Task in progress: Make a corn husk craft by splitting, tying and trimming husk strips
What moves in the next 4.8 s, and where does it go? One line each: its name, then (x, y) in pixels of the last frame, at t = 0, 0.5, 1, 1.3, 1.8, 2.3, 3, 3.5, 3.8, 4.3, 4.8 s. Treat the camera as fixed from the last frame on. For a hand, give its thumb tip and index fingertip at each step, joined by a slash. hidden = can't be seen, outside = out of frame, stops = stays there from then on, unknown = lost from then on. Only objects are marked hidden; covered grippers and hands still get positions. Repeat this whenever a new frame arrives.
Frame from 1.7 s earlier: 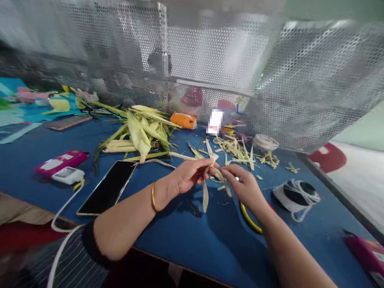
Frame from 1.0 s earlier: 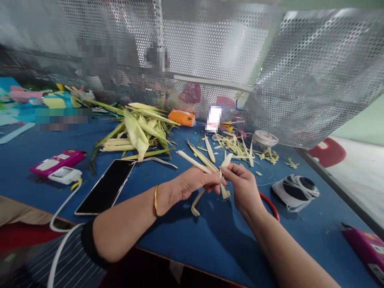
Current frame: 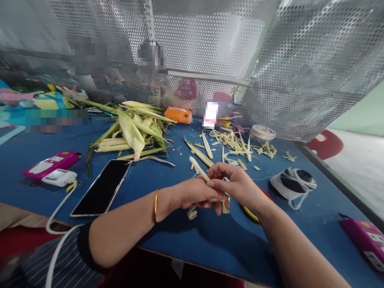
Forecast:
knotted bundle of pale corn husk strips: (211, 182) (217, 186) (216, 168) (210, 161) (215, 174) (219, 181) (209, 161) (207, 158) (207, 162) (219, 169) (208, 158)
left hand: (229, 199)/(230, 209) (230, 204)/(234, 212) (217, 163)/(223, 172) (211, 159)/(217, 160) (228, 183)/(220, 194) (231, 195)/(226, 203) (211, 158)/(213, 161) (209, 156)/(214, 158) (213, 164)/(214, 159) (223, 174)/(223, 177) (210, 156)/(215, 159)
right hand: (208, 183)/(210, 182) (211, 170)/(215, 175) (227, 157)/(230, 170) (215, 166)/(219, 178) (212, 171)/(215, 177) (214, 167)/(218, 173) (214, 168)/(218, 178) (212, 169)/(213, 176) (206, 175)/(212, 188) (220, 162)/(218, 169) (221, 159)/(217, 158)

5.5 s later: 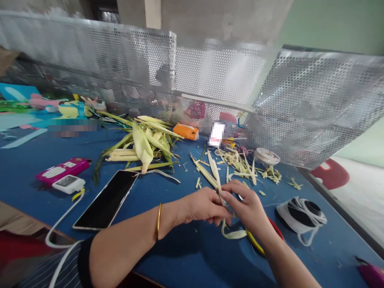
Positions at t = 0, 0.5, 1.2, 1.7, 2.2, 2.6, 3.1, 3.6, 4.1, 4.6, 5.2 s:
knotted bundle of pale corn husk strips: (220, 194) (224, 193) (214, 180) (211, 173) (211, 178) (212, 179) (222, 182) (231, 182) (223, 184) (218, 187) (223, 207)
left hand: (233, 215)/(231, 224) (228, 187)/(230, 200) (220, 179)/(214, 183) (213, 170)/(217, 172) (212, 173)/(212, 173) (218, 178)/(217, 176) (223, 185)/(223, 178) (195, 171)/(191, 157) (223, 179)/(226, 183) (223, 180)/(221, 188) (234, 218)/(230, 225)
right hand: (221, 191)/(219, 196) (243, 179)/(238, 178) (220, 190)/(221, 200) (225, 188)/(226, 187) (209, 194)/(212, 212) (226, 189)/(225, 184) (224, 185)/(218, 181) (238, 180)/(235, 184) (229, 185)/(230, 187) (225, 187)/(225, 189) (216, 187)/(219, 197)

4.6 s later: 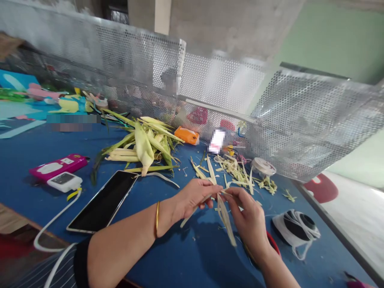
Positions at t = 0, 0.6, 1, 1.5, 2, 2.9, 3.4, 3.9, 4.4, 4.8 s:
knotted bundle of pale corn husk strips: (220, 194) (224, 216) (212, 189) (209, 187) (220, 193) (219, 194) (215, 188) (228, 205) (221, 195) (223, 200)
left hand: (225, 188)/(223, 196) (235, 227)/(231, 235) (218, 184)/(220, 193) (214, 180)/(220, 185) (220, 185)/(226, 193) (219, 185)/(225, 192) (215, 179)/(219, 185) (236, 207)/(233, 222) (220, 192)/(221, 198) (224, 204)/(228, 212)
right hand: (227, 195)/(226, 197) (219, 195)/(220, 204) (216, 211)/(212, 210) (211, 211)/(202, 203) (232, 192)/(231, 195) (228, 191)/(229, 200) (229, 200)/(223, 191) (233, 192)/(231, 197) (234, 205)/(226, 198) (248, 191)/(242, 191)

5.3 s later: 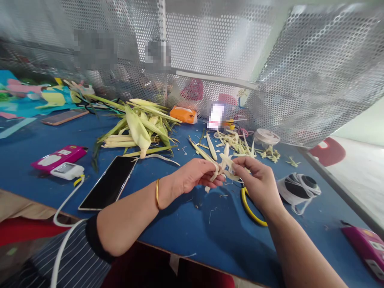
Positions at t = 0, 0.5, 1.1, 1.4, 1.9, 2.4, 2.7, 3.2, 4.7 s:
knotted bundle of pale corn husk strips: (220, 169) (221, 168) (221, 167) (222, 169) (224, 177) (227, 194) (227, 193) (230, 194) (219, 166)
left hand: (219, 171)/(223, 174) (221, 169)/(227, 174) (220, 161)/(227, 172) (222, 164)/(227, 176) (225, 174)/(224, 184) (224, 193)/(222, 194) (228, 193)/(227, 197) (231, 195)/(231, 203) (224, 158)/(230, 173)
right hand: (233, 166)/(231, 170) (234, 165)/(232, 172) (235, 166)/(233, 171) (231, 168)/(228, 172) (227, 168)/(224, 165) (217, 180)/(220, 191) (218, 175)/(223, 184) (220, 176)/(227, 182) (240, 158)/(238, 162)

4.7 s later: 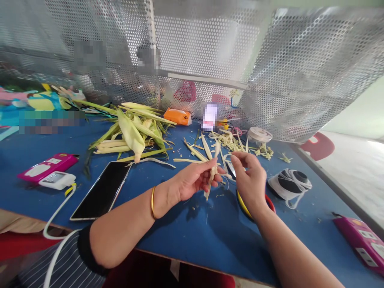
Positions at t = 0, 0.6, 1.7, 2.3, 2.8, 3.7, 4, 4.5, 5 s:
knotted bundle of pale corn husk strips: (213, 166) (207, 160) (208, 160) (218, 171) (220, 189) (217, 170) (220, 172) (210, 160) (210, 160)
left hand: (218, 159)/(224, 174) (214, 161)/(216, 157) (217, 162)/(213, 167) (225, 174)/(222, 183) (234, 189)/(231, 206) (219, 160)/(224, 177) (223, 173)/(225, 182) (218, 163)/(219, 160) (216, 162)/(217, 159)
right hand: (233, 158)/(231, 161) (208, 178)/(215, 189) (218, 171)/(221, 181) (220, 163)/(223, 174) (212, 174)/(215, 182) (225, 158)/(225, 174) (220, 164)/(222, 172) (222, 163)/(224, 176) (206, 173)/(209, 186)

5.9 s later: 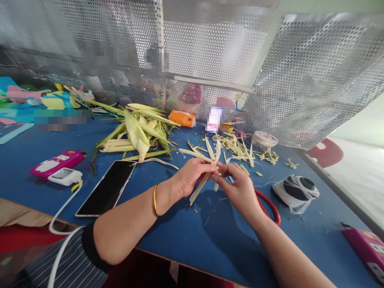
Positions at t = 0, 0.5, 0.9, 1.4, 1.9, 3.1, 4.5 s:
knotted bundle of pale corn husk strips: (214, 165) (214, 165) (214, 165) (222, 176) (214, 166) (211, 162) (219, 169)
left hand: (221, 170)/(223, 167) (222, 165)/(220, 171) (219, 161)/(220, 169) (224, 178)/(225, 185) (220, 161)/(218, 170) (218, 164)/(219, 163) (222, 165)/(223, 170)
right hand: (214, 175)/(218, 176) (222, 171)/(221, 181) (223, 170)/(221, 182) (222, 168)/(224, 177) (216, 170)/(217, 182) (214, 174)/(215, 185) (226, 167)/(220, 167)

